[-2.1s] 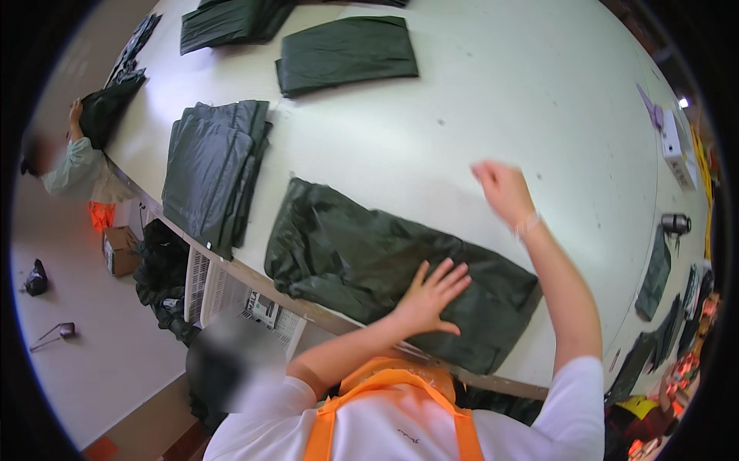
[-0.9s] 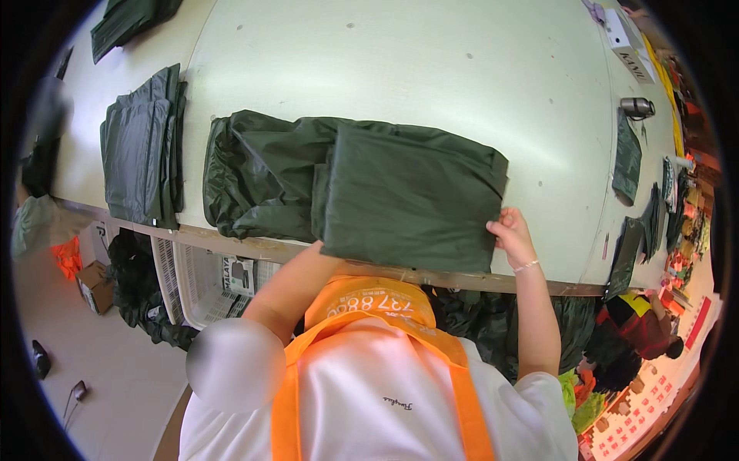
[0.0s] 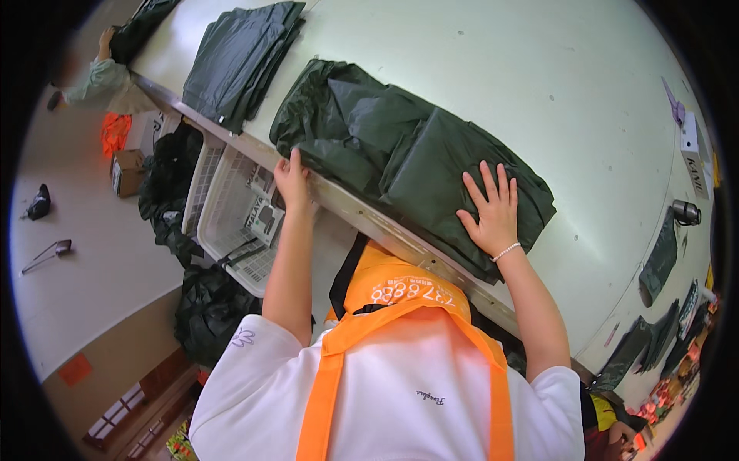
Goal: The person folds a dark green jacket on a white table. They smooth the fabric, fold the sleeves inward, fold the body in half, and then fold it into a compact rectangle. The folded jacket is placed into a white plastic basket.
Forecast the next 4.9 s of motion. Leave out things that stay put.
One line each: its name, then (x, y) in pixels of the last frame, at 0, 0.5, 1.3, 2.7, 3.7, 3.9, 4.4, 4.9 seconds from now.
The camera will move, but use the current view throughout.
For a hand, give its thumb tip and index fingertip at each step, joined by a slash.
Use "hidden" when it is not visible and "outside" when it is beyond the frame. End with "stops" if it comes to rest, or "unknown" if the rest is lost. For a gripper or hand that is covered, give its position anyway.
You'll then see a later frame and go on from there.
dark green rain jacket: (375, 144) (386, 141) (386, 141) (469, 201) (454, 213) (449, 211) (435, 151) (412, 72)
left hand: (295, 147)/(294, 152) (288, 113)/(266, 113) (287, 213)/(276, 209) (422, 225)/(428, 217) (412, 261)/(391, 232) (404, 261)/(379, 229) (393, 189)/(373, 159) (408, 172)/(415, 152)
right hand: (460, 211)/(465, 176) (460, 209)/(466, 174) (461, 214)/(468, 179) (519, 233)/(530, 215) (472, 245)/(518, 235) (478, 243)/(514, 232) (443, 198)/(458, 157) (397, 112)/(412, 79)

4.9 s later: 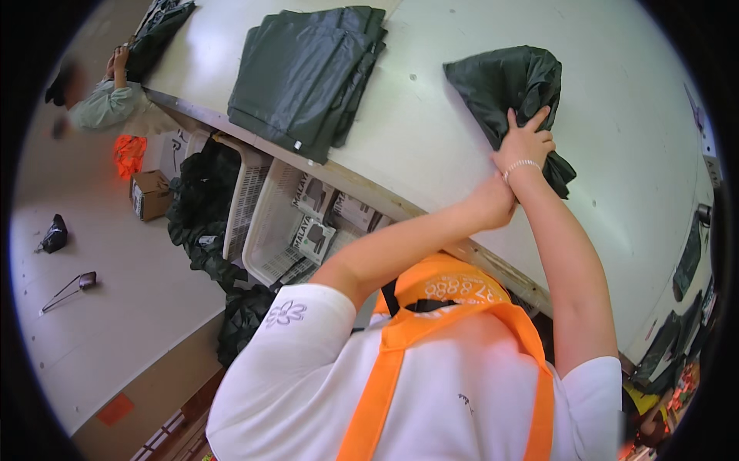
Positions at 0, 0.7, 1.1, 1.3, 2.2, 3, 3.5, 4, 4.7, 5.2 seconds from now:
dark green rain jacket: (514, 104) (599, 200) (608, 293) (591, 287) (557, 221) (567, 237) (525, 281) (564, 257) (561, 211) (559, 208)
green Himalaya packaging pouch: (303, 81) (484, 134) (552, 177) (554, 174) (598, 168) (583, 202) (571, 197) (619, 218) (609, 188) (610, 188)
left hand: (516, 207)/(521, 188) (508, 208)/(510, 187) (540, 210)/(540, 204) (541, 208)/(540, 202) (506, 174)/(513, 162) (541, 299)/(532, 291) (578, 279)/(577, 275) (546, 209)/(580, 186) (550, 249)/(558, 236) (547, 248)/(555, 236)
right hand: (503, 147)/(514, 112) (587, 227)/(593, 212) (587, 319)/(602, 304) (565, 333)/(590, 319) (551, 266)/(578, 241) (565, 264)/(571, 253) (542, 250)/(555, 233) (608, 241)/(621, 236) (591, 234)/(598, 209) (591, 230)/(600, 213)

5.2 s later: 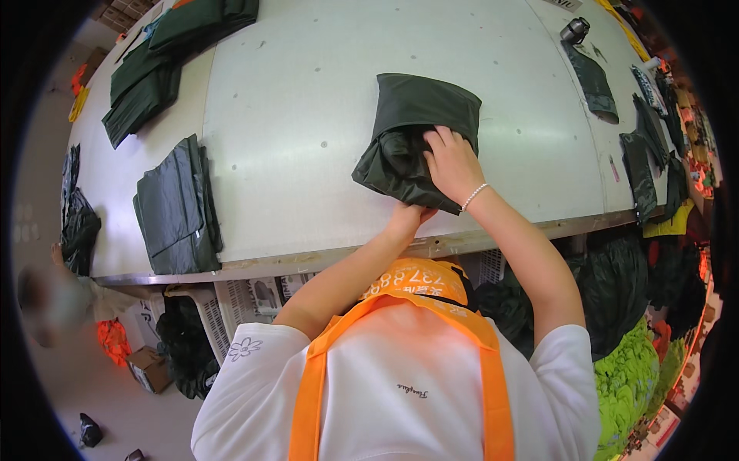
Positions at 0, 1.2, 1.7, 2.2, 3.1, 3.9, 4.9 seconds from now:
dark green rain jacket: (404, 164) (411, 164) (443, 137) (452, 135) (448, 124) hidden hidden
green Himalaya packaging pouch: (425, 107) (432, 109) (446, 92) (455, 101) (455, 99) (444, 128) (454, 137)
left hand: (427, 201)/(427, 186) (432, 197)/(433, 185) (447, 202)/(436, 194) (462, 152)/(503, 153) (476, 145)/(506, 133) (473, 162)/(493, 152) (456, 201)/(484, 176)
right hand: (433, 153)/(427, 134) (444, 171)/(443, 160) (449, 179)/(444, 171) (453, 185)/(444, 186) (465, 178)/(468, 181) (451, 209)/(452, 207) (459, 214)/(460, 213)

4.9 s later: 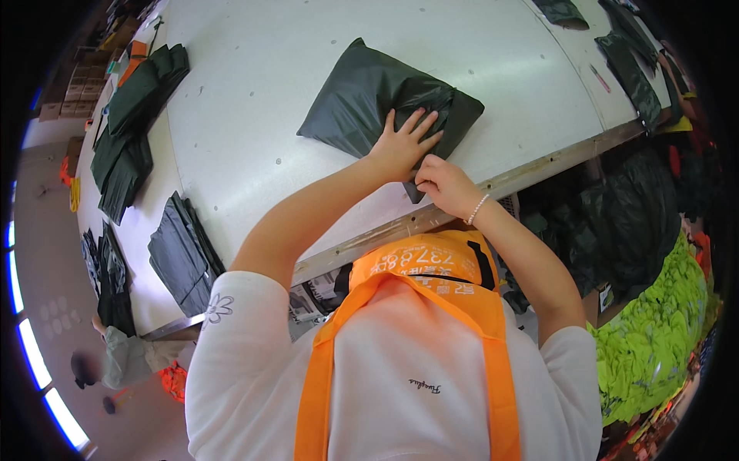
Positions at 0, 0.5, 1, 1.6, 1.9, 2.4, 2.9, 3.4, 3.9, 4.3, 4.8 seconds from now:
green Himalaya packaging pouch: (387, 109) (372, 169) (378, 165) (395, 179) (409, 187) (417, 186) (395, 180) (424, 135) (417, 217) (348, 280) (348, 280)
left hand: (420, 171)/(441, 135) (421, 200)/(416, 156) (426, 179)/(421, 147) (395, 156)/(395, 127) (399, 144)/(388, 114) (396, 110)/(394, 115) (385, 101)/(383, 108) (371, 188)/(333, 181) (416, 244)/(383, 277) (385, 309)/(382, 328) (421, 158)/(405, 155)
right hand: (421, 186)/(422, 185) (432, 190)/(435, 177) (437, 169)/(433, 149) (411, 142)/(414, 142) (407, 110)/(407, 113) (403, 109)/(404, 109) (447, 225)/(445, 222) (469, 137)/(475, 133) (429, 148)/(411, 132) (415, 227)/(402, 221) (482, 156)/(481, 157)

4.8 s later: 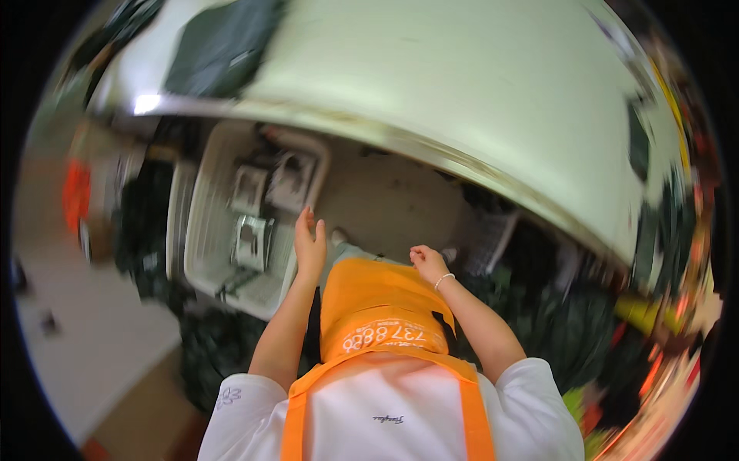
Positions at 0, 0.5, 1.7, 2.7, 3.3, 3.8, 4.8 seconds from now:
dark green hooded rain jacket: hidden (502, 290) (537, 289) (629, 346) (683, 284) (534, 299) (529, 327)
left hand: (320, 223)/(307, 207) (568, 209)/(586, 184) (576, 213)/(597, 185) (612, 381)/(633, 377) (587, 290)/(603, 222) (636, 255)/(638, 226) (226, 43)/(189, 4)
right hand: (411, 254)/(412, 251) (519, 279)/(515, 279) (548, 304)/(545, 302) (633, 342)/(661, 305) unknown

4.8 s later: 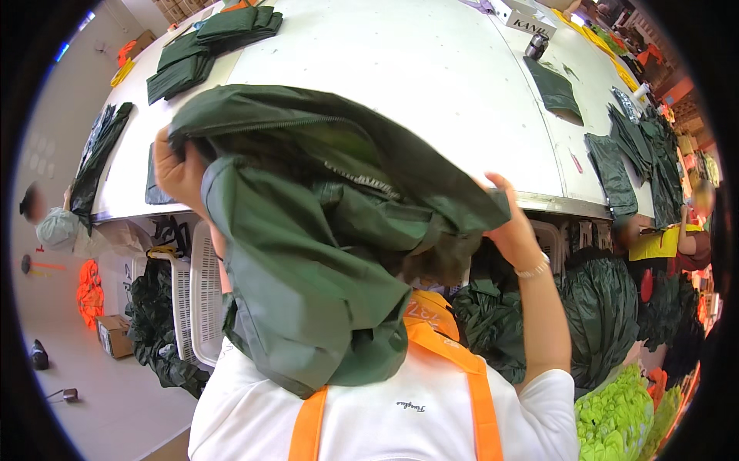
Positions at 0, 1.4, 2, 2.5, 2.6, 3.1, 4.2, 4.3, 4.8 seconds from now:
dark green hooded rain jacket: (335, 225) (409, 128) (406, 152) (391, 131) (388, 128) (398, 123) (397, 107) (402, 107) (394, 132)
left hand: (195, 125)/(191, 119) (323, 69)/(321, 61) (329, 86)/(321, 76) (393, 150)/(388, 169) (391, 142)/(375, 148) (363, 123)/(376, 121) (364, 83)/(366, 75) (352, 82)/(354, 78) (407, 143)/(402, 131)
right hand: (475, 221)/(474, 189) (472, 82)/(480, 86) (477, 96)/(477, 102) (434, 111)/(434, 119) (442, 98)/(445, 106) (468, 119)/(477, 124) (466, 131)/(459, 118) (468, 122)/(464, 115) (460, 104)/(471, 114)

